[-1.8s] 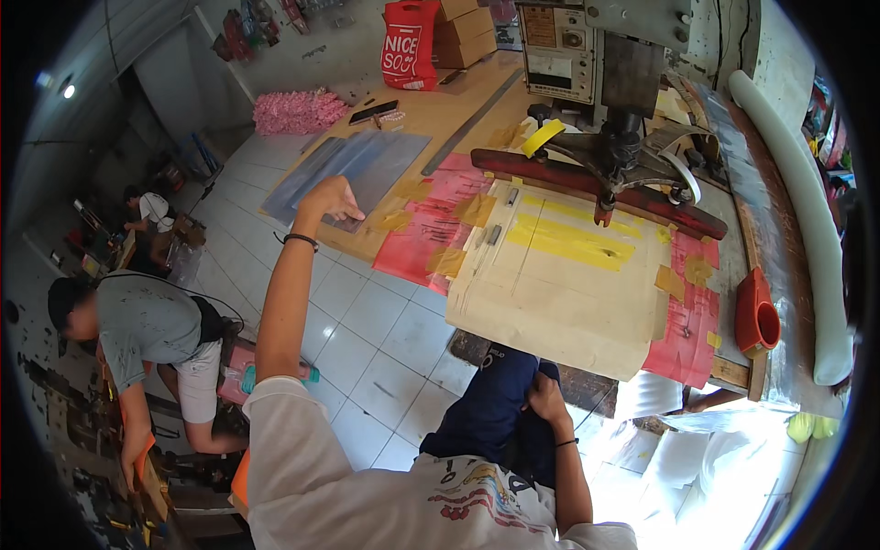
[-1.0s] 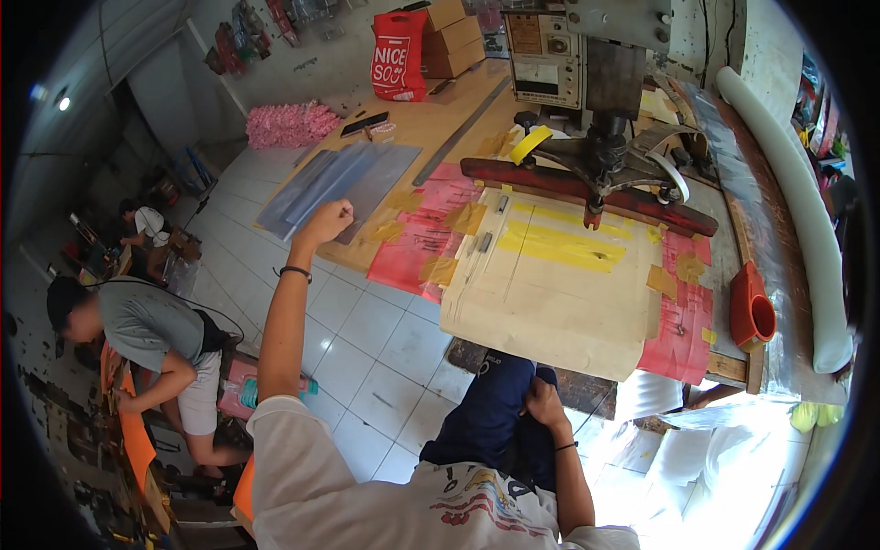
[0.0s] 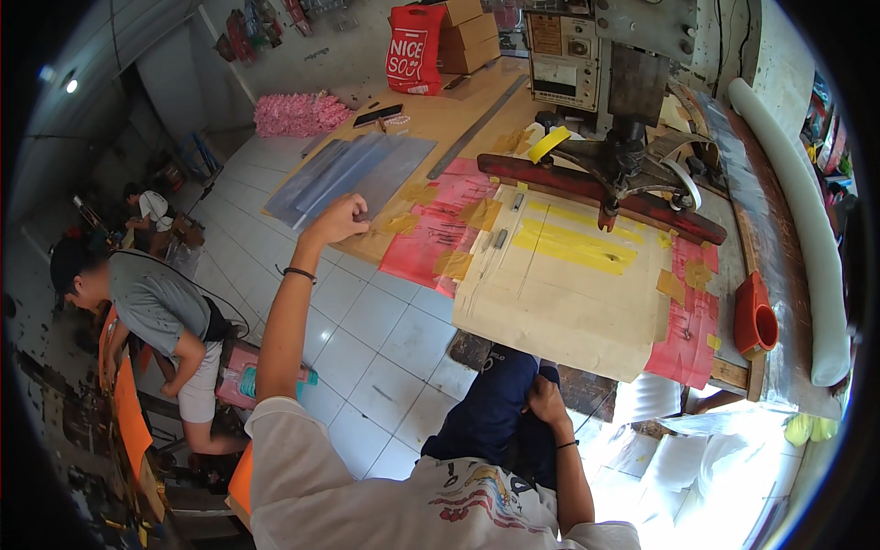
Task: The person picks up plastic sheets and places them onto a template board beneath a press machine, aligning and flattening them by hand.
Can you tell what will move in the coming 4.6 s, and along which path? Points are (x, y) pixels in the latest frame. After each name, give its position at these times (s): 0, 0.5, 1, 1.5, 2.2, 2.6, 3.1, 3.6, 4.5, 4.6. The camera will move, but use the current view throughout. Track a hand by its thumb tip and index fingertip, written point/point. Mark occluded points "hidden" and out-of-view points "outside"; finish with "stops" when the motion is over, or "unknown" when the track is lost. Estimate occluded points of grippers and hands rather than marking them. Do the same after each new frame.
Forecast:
clear plastic sheet: (384, 177) (382, 175) (373, 176) (383, 181) (375, 178) (229, 92) (344, 204) (452, 277) (570, 314) (569, 315)
left hand: (365, 221)/(364, 217) (374, 213)/(369, 208) (342, 183)/(342, 187) (372, 215)/(355, 202) (349, 179)/(340, 191) (179, 91)/(175, 108) (339, 250)/(335, 260) (494, 377)/(495, 379) (548, 315)/(547, 260) (550, 308)/(548, 255)
right hand: (532, 387)/(531, 391) (531, 389)/(529, 393) (529, 389)/(528, 391) (504, 408)/(507, 397) (359, 258)/(367, 224) (356, 261)/(364, 227) (361, 236)/(373, 207) (475, 366)/(487, 288) (633, 286)/(643, 251) (620, 291)/(628, 255)

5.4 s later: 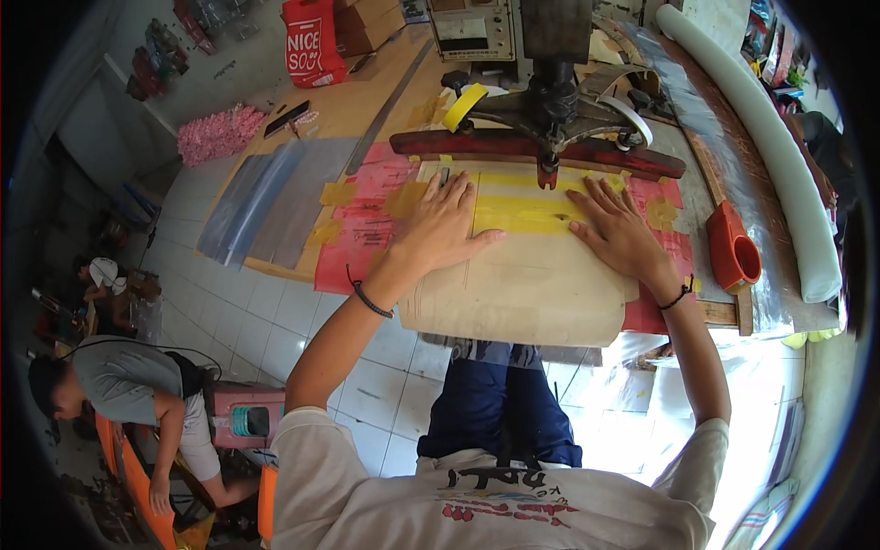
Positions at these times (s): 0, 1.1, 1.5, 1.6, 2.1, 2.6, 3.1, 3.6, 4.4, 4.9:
left hand: (497, 234)/(468, 181) (478, 213)/(458, 174) (477, 207)/(458, 168) (477, 205)/(458, 167) (478, 206)/(458, 168) (478, 207)/(456, 166) (462, 219)/(459, 169) stops
right hand: (576, 226)/(577, 192) (578, 219)/(579, 189) (580, 214)/(579, 184) (580, 212)/(579, 183) (585, 210)/(588, 186) (584, 205)/(588, 181) (582, 215)/(592, 182) (623, 215)/(626, 199) (618, 210)/(627, 185) (620, 213)/(626, 194)

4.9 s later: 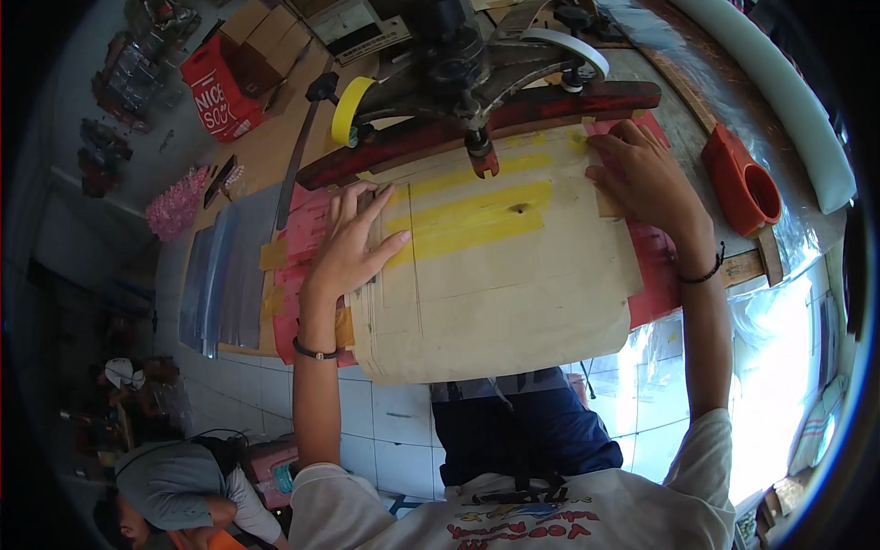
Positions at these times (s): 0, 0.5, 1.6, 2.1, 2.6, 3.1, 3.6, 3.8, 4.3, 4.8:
left hand: (406, 238)/(390, 187) (414, 237)/(387, 185) (415, 228)/(381, 180) (410, 228)/(382, 180) (407, 227)/(382, 183) (392, 220)/(386, 200) (372, 213)/(376, 202) (356, 215)/(357, 211) (387, 218)/(364, 211) (392, 224)/(356, 243)
right hand: (594, 171)/(594, 144) (570, 184)/(560, 149) (580, 175)/(572, 135) (578, 172)/(575, 130) (572, 167)/(574, 128) (588, 167)/(580, 135) (592, 175)/(584, 160) (598, 173)/(597, 169) (610, 153)/(617, 156) (608, 167)/(632, 175)

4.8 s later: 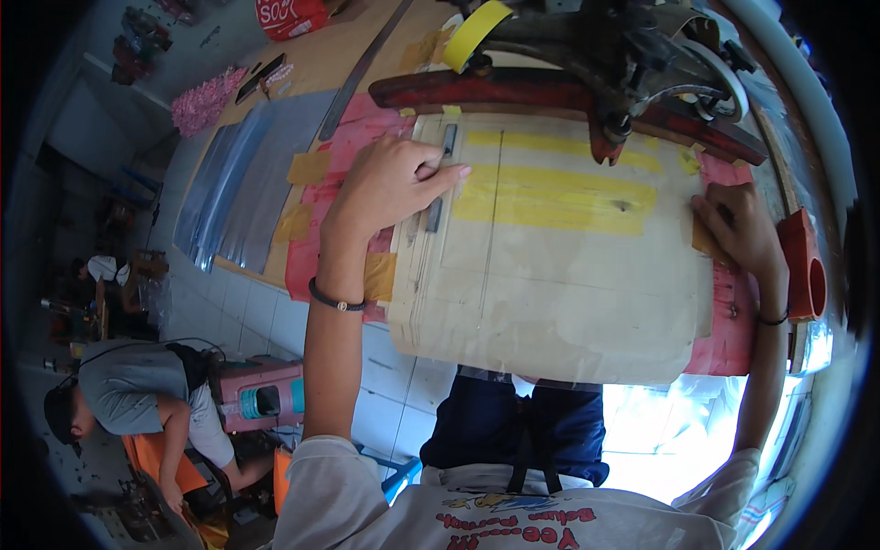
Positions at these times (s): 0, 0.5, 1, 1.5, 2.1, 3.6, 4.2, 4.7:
left hand: (465, 174)/(415, 184) (459, 179)/(406, 190) (462, 179)/(411, 189) (460, 177)/(410, 186) (464, 178)/(408, 186) (464, 176)/(413, 189) (466, 177)/(421, 193) (463, 179)/(465, 147)
right hand: (700, 201)/(716, 218) (684, 217)/(699, 231) (678, 221)/(692, 235) (678, 216)/(696, 232) (680, 212)/(703, 232) (682, 208)/(702, 224) (687, 207)/(700, 219) (659, 225)/(648, 177)

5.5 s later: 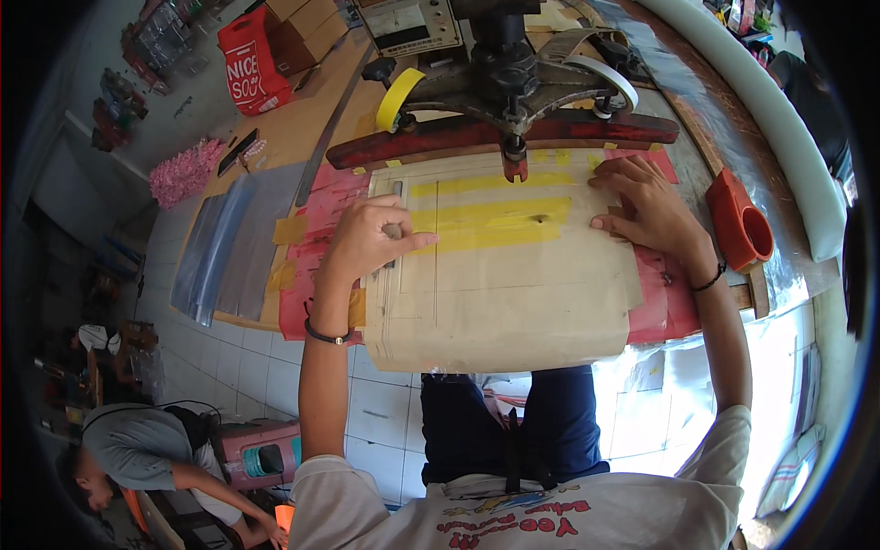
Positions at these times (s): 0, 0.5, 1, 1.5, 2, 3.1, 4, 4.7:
left hand: (425, 240)/(414, 220) (442, 256)/(429, 215) (436, 239)/(426, 205) (398, 190)/(394, 147) (394, 195)/(394, 150) (361, 178)/(359, 143) (371, 180)/(380, 189) (403, 201)/(407, 188)
right hand: (599, 219)/(602, 186) (596, 232)/(600, 191) (606, 213)/(615, 205) (620, 185)/(621, 188) (624, 179)/(623, 182) (631, 188)/(623, 157) (634, 197)/(625, 193) (604, 214)/(603, 196)

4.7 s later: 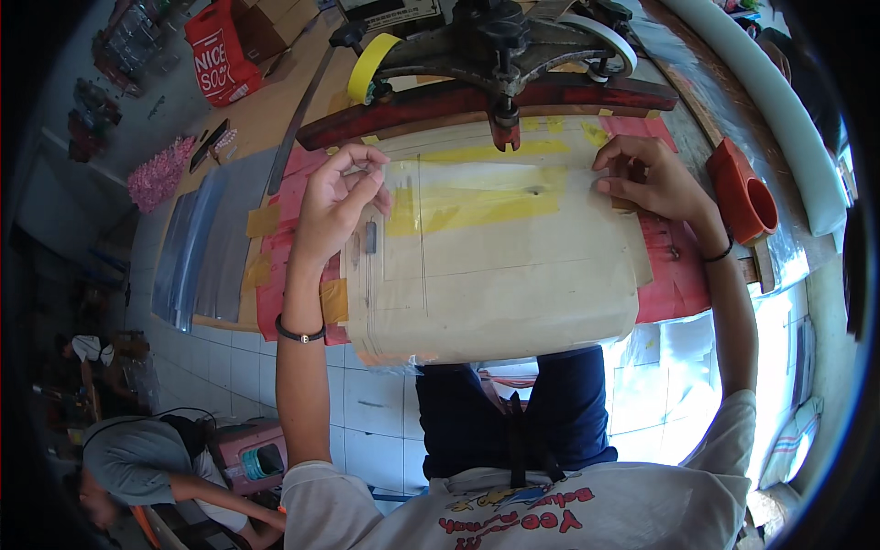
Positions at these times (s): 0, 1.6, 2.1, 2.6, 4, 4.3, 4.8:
left hand: (382, 179)/(386, 164) (395, 193)/(407, 172) (438, 224)/(434, 185) (453, 242)/(428, 178) (428, 178)/(399, 140) stops
right hand: (604, 184)/(601, 166) (608, 180)/(619, 170) (618, 204)/(636, 189) (632, 152)/(636, 148) (594, 162)/(583, 126) (592, 154)/(581, 120) (590, 151)/(581, 118)

